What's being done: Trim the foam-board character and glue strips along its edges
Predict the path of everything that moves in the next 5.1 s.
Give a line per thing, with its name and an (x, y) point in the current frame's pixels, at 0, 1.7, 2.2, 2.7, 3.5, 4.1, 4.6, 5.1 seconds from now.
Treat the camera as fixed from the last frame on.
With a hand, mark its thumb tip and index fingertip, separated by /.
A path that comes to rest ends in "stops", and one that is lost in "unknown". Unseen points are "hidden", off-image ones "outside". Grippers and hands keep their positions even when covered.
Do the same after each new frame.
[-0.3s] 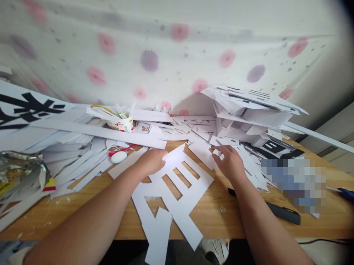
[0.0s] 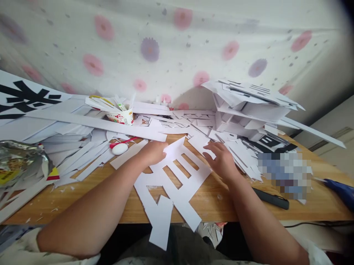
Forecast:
short white foam-board strip: (173, 151) (166, 143) (169, 138) (172, 132) (165, 124) (169, 126) (165, 123) (166, 124)
blue hot glue gun: (343, 193) (346, 185) outside (341, 138) (191, 135) (195, 132) (198, 132) (200, 130)
left hand: (163, 153)/(163, 155) (162, 146)/(163, 142) unknown
right hand: (205, 152)/(202, 149) (336, 187)/(342, 190) outside (277, 168)/(262, 156) (193, 157)/(192, 153) stops

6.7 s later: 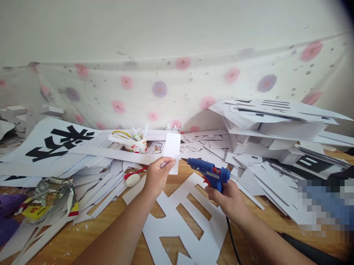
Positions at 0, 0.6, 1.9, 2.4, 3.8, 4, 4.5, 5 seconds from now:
short white foam-board strip: (171, 152) (98, 151) (179, 160) (179, 161) (177, 161) stops
blue hot glue gun: (210, 172) (220, 163) (198, 184) (193, 195) (195, 194) (195, 195) (196, 193) (203, 179)
left hand: (174, 161)/(174, 161) (89, 165)/(115, 171) (178, 166)/(177, 167) (176, 169)/(174, 168) (175, 168)/(175, 166) (175, 169)/(174, 167) (174, 169)/(173, 168) (176, 165)/(174, 164)
right hand: (205, 185)/(203, 183) (211, 178)/(210, 173) (206, 195)/(200, 189) (199, 197)/(196, 191) (198, 193)/(197, 189) (199, 193)/(196, 189) (197, 195)/(195, 191) (196, 193)/(194, 186)

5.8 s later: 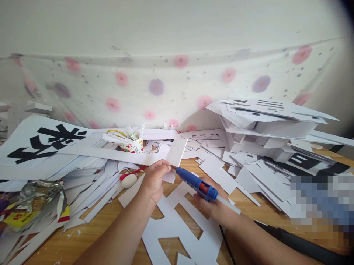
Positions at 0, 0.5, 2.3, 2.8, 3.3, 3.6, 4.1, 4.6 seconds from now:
short white foam-board strip: (175, 158) (168, 152) (177, 155) (164, 150) (79, 138) (158, 146) (165, 152) (167, 153)
blue hot glue gun: (197, 184) (192, 182) hidden (206, 172) (209, 169) (215, 165) (211, 164) (211, 162)
left hand: (172, 168)/(171, 168) (168, 169)/(169, 170) (168, 167)/(170, 172) (166, 158)/(165, 160) (77, 154)/(96, 167) (162, 156)/(160, 154) (167, 159)/(166, 159) (169, 161)/(169, 161)

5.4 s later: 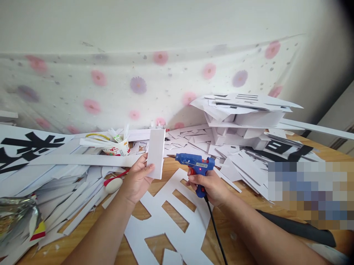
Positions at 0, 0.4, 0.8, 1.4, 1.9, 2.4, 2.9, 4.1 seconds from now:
short white foam-board strip: (156, 154) (154, 156) (158, 159) (158, 160) (158, 159) (157, 159) (156, 158) (153, 162)
blue hot glue gun: (196, 164) (196, 170) (196, 176) (196, 176) (196, 176) (195, 176) (192, 178) (182, 188)
left hand: (156, 164)/(155, 152) (157, 165)/(158, 153) (160, 169)/(161, 158) (160, 169)/(161, 159) (159, 168)/(162, 158) (158, 168)/(160, 157) (157, 164)/(159, 155) (157, 165)/(156, 161)
right hand: (188, 178)/(190, 175) (185, 182)/(187, 181) (186, 182)/(195, 186) (187, 181)/(196, 187) (187, 180)/(195, 186) (187, 181)/(196, 187) (190, 182)/(188, 182) (183, 183)/(179, 184)

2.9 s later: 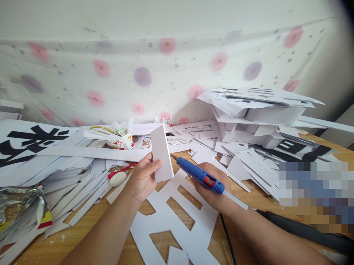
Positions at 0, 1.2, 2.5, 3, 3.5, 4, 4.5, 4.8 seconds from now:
short white foam-board strip: (162, 153) (158, 157) (160, 160) (159, 160) (159, 159) (162, 160) (155, 150) (156, 151)
blue hot glue gun: (200, 175) (190, 185) (191, 188) (188, 191) (191, 188) (206, 166) (201, 171) (197, 177)
left hand: (163, 160)/(165, 150) (163, 160)/(162, 156) (165, 163)/(164, 164) (163, 164)/(161, 165) (162, 165)/(160, 165) (165, 166)/(162, 168) (165, 160)/(162, 161) (165, 161)/(163, 160)
right hand: (197, 179)/(195, 179) (191, 180)/(187, 181) (190, 181)/(185, 183) (187, 183)/(184, 183) (189, 187)/(184, 187) (188, 179)/(190, 178) (188, 182)/(188, 182) (186, 184)/(185, 183)

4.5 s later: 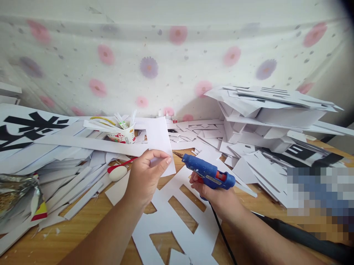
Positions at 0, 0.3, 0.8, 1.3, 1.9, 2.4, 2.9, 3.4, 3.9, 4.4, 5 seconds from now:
short white foam-board strip: (160, 146) (161, 146) (155, 142) (154, 142) (139, 138) (156, 141) (157, 143) (155, 142) (159, 143) (159, 143) (162, 145)
blue hot glue gun: (208, 172) (204, 177) (199, 185) (195, 186) (198, 182) (201, 173) (196, 180) (194, 180) (197, 173) (202, 169) (196, 172)
left hand: (170, 157)/(167, 158) (170, 158)/(169, 157) (165, 158)/(168, 162) (157, 162)/(163, 165) (146, 155)/(151, 156) (165, 157)/(167, 157) (162, 158)/(166, 159) (159, 158)/(164, 161) (158, 160)/(164, 163) (163, 157)/(167, 158) (162, 157)/(166, 160)
right hand: (193, 183)/(193, 182) (192, 184)/(191, 183) (197, 191)/(193, 189) (195, 194)/(190, 190) (192, 188)/(194, 191) (189, 184)/(191, 182) (191, 186)/(192, 187) (187, 190)/(190, 190) (190, 190)/(190, 187) (193, 185)/(195, 182) (189, 187)/(190, 185)

